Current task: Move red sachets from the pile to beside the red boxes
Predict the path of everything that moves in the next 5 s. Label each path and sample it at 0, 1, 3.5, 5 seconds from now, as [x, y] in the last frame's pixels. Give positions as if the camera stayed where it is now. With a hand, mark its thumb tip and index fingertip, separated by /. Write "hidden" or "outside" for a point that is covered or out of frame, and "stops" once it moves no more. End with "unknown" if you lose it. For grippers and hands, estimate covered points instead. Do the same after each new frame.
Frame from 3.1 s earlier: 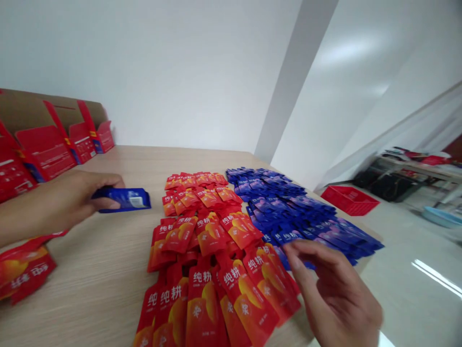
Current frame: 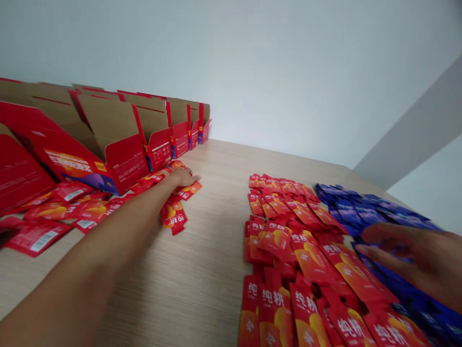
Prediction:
red sachet: hidden hidden [236, 221] [337, 240]
left hand: [203, 176]/[191, 172] [194, 217]/[196, 216] [254, 195]/[264, 202] [338, 281]/[337, 281]
right hand: [360, 244]/[360, 245] [200, 247]/[204, 222] [405, 277]/[395, 286] [335, 206]/[347, 211]

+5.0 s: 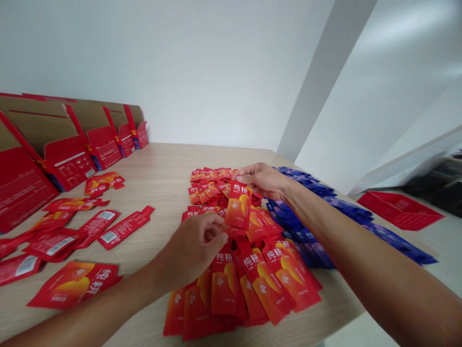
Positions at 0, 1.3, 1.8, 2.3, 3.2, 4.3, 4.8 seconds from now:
red sachet: [239, 205] [241, 225] [241, 225] [241, 225] hidden hidden hidden
red sachet: [126, 227] hidden [130, 205] [216, 152] [219, 173] hidden hidden
red sachet: hidden hidden hidden hidden [107, 184] [151, 187] [230, 172]
right hand: [226, 180]/[238, 182] [253, 242]/[240, 230] [247, 215]/[243, 210] [220, 153]/[228, 157] [229, 170]/[232, 171] [157, 176]/[156, 193] [217, 165]/[224, 167]

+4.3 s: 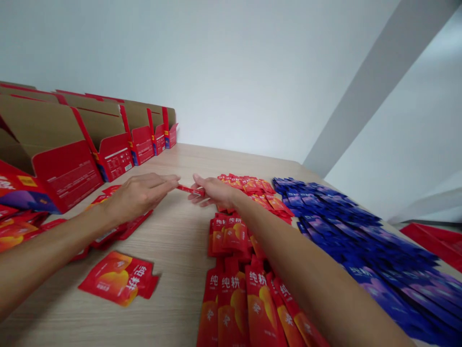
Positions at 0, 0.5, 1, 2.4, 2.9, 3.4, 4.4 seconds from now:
red sachet: [190, 190] [273, 186] [292, 237] [295, 240] hidden hidden hidden
red sachet: [135, 224] [135, 224] [135, 224] [144, 218] [304, 317] outside [265, 310]
left hand: [164, 190]/[179, 188] [213, 196]/[224, 192] [250, 244]/[259, 242] [152, 219]/[153, 208] [248, 281]/[266, 279] outside [218, 256]/[221, 256]
right hand: [193, 179]/[191, 195] [256, 176]/[263, 179] [283, 220]/[292, 226] [301, 220]/[301, 223] [311, 335]/[306, 297] outside outside

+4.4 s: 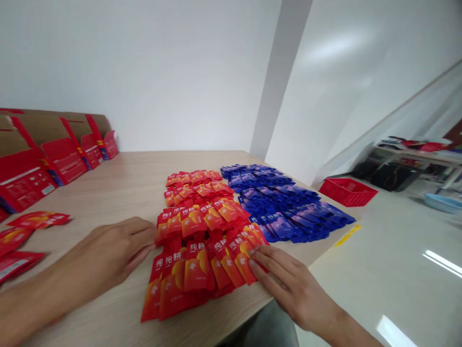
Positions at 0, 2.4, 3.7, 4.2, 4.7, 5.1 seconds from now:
red sachet: hidden hidden hidden [14, 265] [98, 220] [166, 183]
left hand: [149, 240]/[158, 241] [59, 206]/[61, 209] unknown
right hand: [268, 287]/[249, 266] [211, 220]/[203, 223] [209, 207]/[211, 206] [203, 214]/[201, 213] [198, 205]/[200, 207] [156, 173]/[177, 193]

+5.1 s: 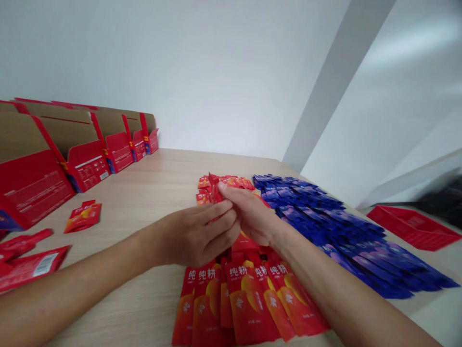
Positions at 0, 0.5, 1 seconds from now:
red sachet: [219, 193] [261, 173] [239, 200]
left hand: [227, 235]/[238, 228] [183, 231]/[208, 218] [102, 193]/[93, 186]
right hand: [217, 184]/[225, 205] [248, 163]/[257, 172] [237, 197]/[249, 195]

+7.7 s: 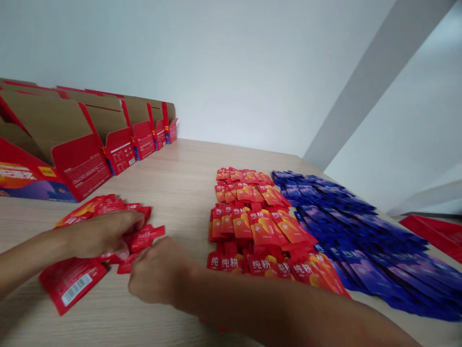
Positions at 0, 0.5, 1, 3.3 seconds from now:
red sachet: [130, 263] [268, 217] [276, 227] hidden
red sachet: hidden [149, 235] [158, 216] hidden
right hand: [137, 275]/[145, 279] [271, 211]/[286, 219] [288, 224]/[294, 226] [224, 184]/[228, 181]

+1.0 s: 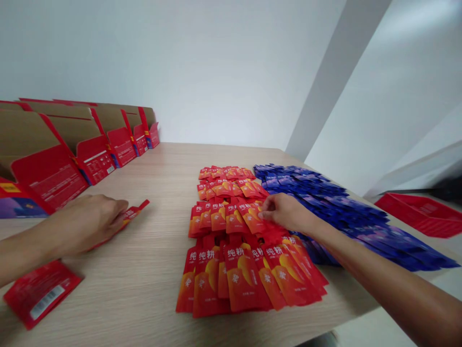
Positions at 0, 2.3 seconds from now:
left hand: [133, 217]/[114, 223] [67, 243]/[105, 212]
right hand: [261, 213]/[266, 214] [202, 183]/[206, 179]

